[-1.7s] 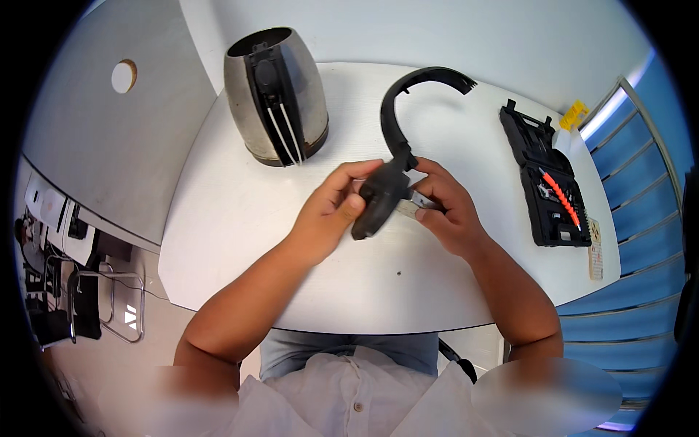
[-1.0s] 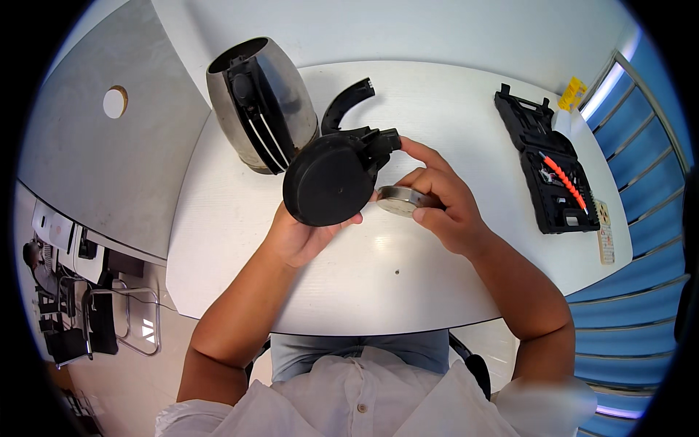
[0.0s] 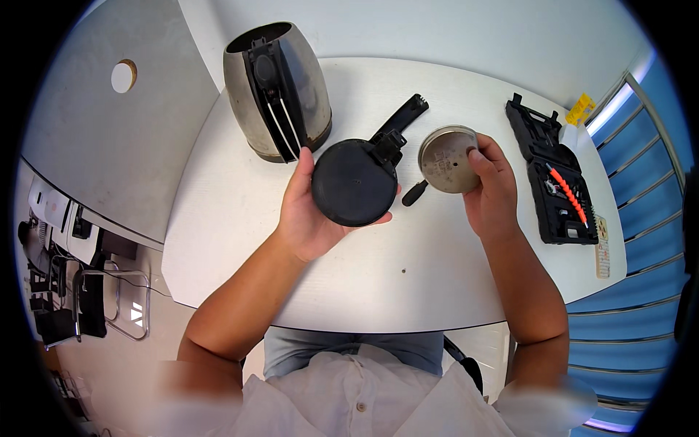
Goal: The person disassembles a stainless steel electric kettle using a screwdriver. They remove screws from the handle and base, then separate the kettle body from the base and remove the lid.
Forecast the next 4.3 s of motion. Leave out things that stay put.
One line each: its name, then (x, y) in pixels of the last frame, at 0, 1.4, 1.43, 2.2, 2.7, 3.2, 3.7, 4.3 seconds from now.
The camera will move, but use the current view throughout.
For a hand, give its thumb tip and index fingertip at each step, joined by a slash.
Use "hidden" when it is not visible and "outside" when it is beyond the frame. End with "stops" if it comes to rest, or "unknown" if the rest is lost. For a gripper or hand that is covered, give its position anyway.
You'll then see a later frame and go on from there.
black plastic kettle lid with handle: (358, 176) (368, 195) (367, 195) (364, 188) (368, 176) (370, 177) (374, 181) (381, 195)
round steel lid plate: (450, 160) (397, 209) (397, 210) (390, 209) (392, 206) (395, 206) (386, 207) (381, 208)
left hand: (303, 143)/(371, 145) (377, 197)/(387, 168) (377, 197)/(387, 169) (308, 155)/(386, 158) (340, 160)/(391, 160) (339, 163)/(390, 163) (354, 173)/(389, 170) (378, 210)/(386, 170)
right hand: (468, 155)/(459, 136) (410, 200)/(409, 171) (410, 200)/(409, 170) (401, 242)/(390, 188) (403, 236)/(386, 198) (404, 234)/(389, 197) (400, 235)/(384, 193) (391, 247)/(390, 172)

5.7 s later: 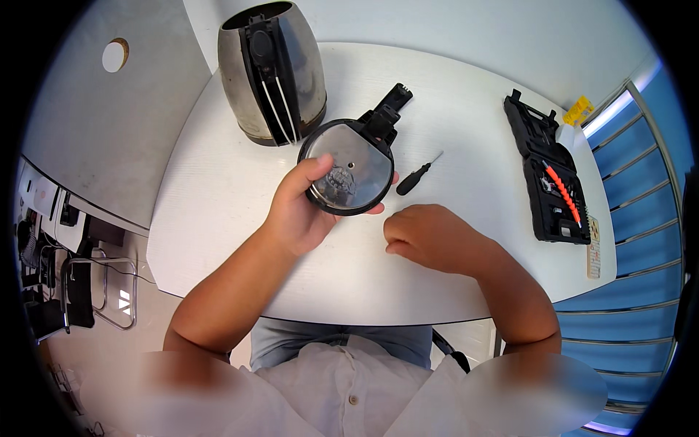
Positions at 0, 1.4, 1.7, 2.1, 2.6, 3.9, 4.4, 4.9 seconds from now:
black plastic kettle lid with handle: (351, 161) (365, 177) (365, 177) (360, 172) (358, 166) stops
round steel lid plate: (347, 167) (362, 186) (362, 185) (356, 179) (354, 174) stops
left hand: (326, 150)/(373, 143) (349, 172)/(379, 160) (345, 168)/(384, 159) (333, 157)/(381, 155) (339, 166)/(368, 161) (334, 150)/(364, 146) (331, 149)/(363, 145) (343, 154)/(358, 144)
right hand: (394, 250)/(401, 242) (418, 206)/(412, 203) (430, 191)/(423, 191) (426, 193)/(411, 185) (416, 203)/(401, 179) (368, 159)/(353, 141) (378, 153)/(365, 139) (377, 165)/(372, 162)

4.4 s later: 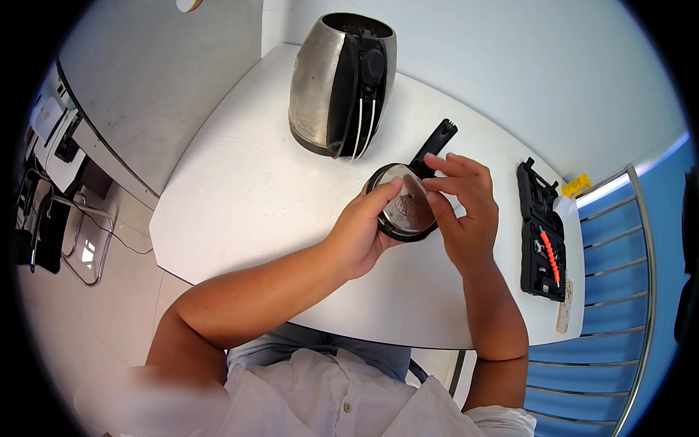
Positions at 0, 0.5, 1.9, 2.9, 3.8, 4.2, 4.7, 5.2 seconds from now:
black plastic kettle lid with handle: (406, 196) (408, 199) (403, 198) (402, 192) (396, 185) stops
round steel lid plate: (405, 201) (408, 205) (410, 211) (401, 200) (393, 189) stops
small screw: (408, 197) (415, 200) hidden (404, 197) (395, 185) stops
black-handled screwdriver: (450, 215) (450, 215) (450, 215) (450, 215) (505, 163) (463, 194) stops
left hand: (391, 178)/(412, 181) (404, 187)/(409, 179) (414, 198)/(415, 179) (389, 174)/(407, 182) (374, 163)/(405, 172) (377, 164)/(407, 172) stops
right hand: (432, 194)/(428, 181) (427, 204)/(426, 201) (425, 212)/(433, 208) (483, 171)/(479, 170) (528, 183)/(518, 162) (473, 203)/(486, 196) (469, 203)/(483, 195) (476, 202)/(484, 193)

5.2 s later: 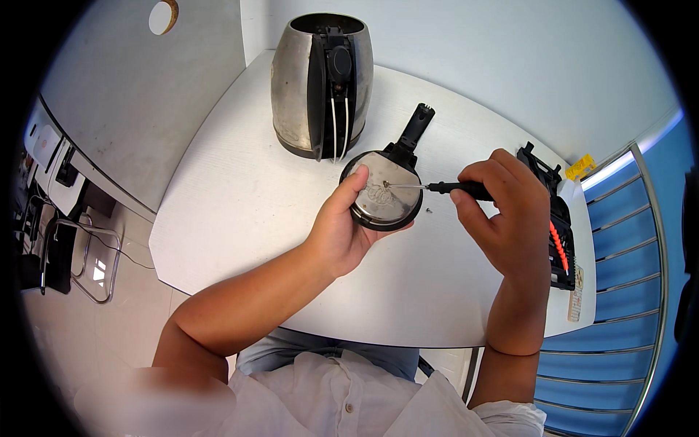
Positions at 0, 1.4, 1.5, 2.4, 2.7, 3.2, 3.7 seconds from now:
black plastic kettle lid with handle: (384, 184) (390, 190) (391, 191) (386, 190) (388, 198) (384, 199) (382, 203)
round steel lid plate: (382, 189) (389, 197) (390, 198) (385, 196) (387, 204) stops
small screw: (386, 184) (395, 193) (396, 195) (389, 191) (390, 202) stops
black-handled screwdriver: (447, 188) (447, 194) (443, 190) (436, 161) (431, 165) (423, 186) (435, 172)
left hand: (362, 164)/(395, 169) (372, 172)/(400, 180) (375, 174)/(397, 182) (373, 173)/(392, 181) (375, 181)/(391, 187) stops
right hand: (465, 194)/(473, 184) (465, 203)/(475, 191) (466, 202)/(472, 188) (456, 159)/(460, 142) (421, 164)/(434, 153) (416, 168)/(433, 155) (427, 171)/(437, 159)

